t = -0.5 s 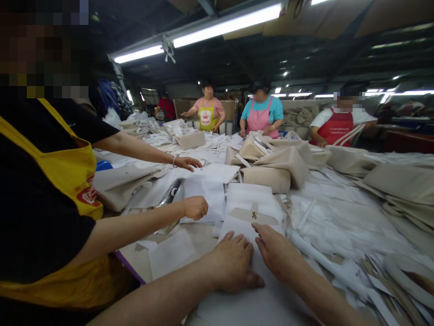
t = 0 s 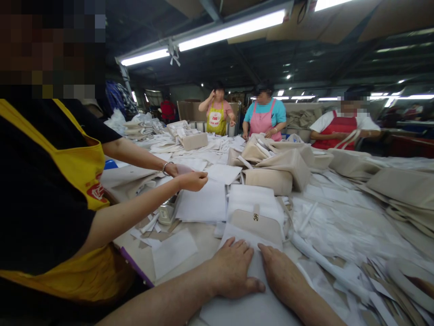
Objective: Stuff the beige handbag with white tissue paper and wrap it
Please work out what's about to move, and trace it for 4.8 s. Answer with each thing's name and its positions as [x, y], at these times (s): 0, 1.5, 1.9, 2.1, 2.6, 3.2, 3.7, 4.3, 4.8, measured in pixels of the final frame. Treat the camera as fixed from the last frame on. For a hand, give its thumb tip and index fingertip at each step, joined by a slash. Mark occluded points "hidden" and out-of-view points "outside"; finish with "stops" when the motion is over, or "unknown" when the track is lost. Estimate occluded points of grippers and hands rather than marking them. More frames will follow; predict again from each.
white tissue paper sheet: [254, 283] [254, 282] [254, 282] [254, 282] [254, 279] [254, 281] [253, 276] [261, 280] [262, 289]
left hand: [267, 288]/[256, 251] [246, 267]/[242, 251] [246, 266]/[243, 249] [245, 266]/[243, 251] [240, 263]/[243, 241] [237, 267]/[244, 239] [234, 267]/[243, 235] [252, 270]/[251, 270] [263, 312]/[268, 272]
right hand: [268, 260]/[258, 247] [265, 258]/[264, 260] [265, 259]/[266, 261] [265, 258]/[266, 261] [266, 256]/[272, 265] [270, 241]/[272, 262] [268, 243]/[276, 267] [269, 242]/[276, 265] [277, 243]/[276, 249]

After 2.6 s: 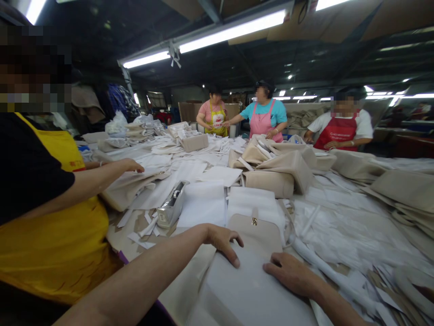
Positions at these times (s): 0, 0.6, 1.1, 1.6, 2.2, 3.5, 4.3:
white tissue paper sheet: [254, 288] [253, 290] [253, 285] [261, 289] [262, 300] [259, 298] [260, 306]
left hand: [239, 271]/[243, 247] [236, 276]/[244, 244] [232, 275]/[242, 240] [251, 279]/[251, 279] outside/[268, 281] [265, 320]/[255, 266] [264, 320]/[255, 267]
right hand: [266, 264]/[273, 273] [271, 247]/[273, 270] [269, 250]/[277, 275] [270, 248]/[277, 273] [278, 250]/[277, 256] [254, 247]/[254, 254] [252, 245]/[257, 254]

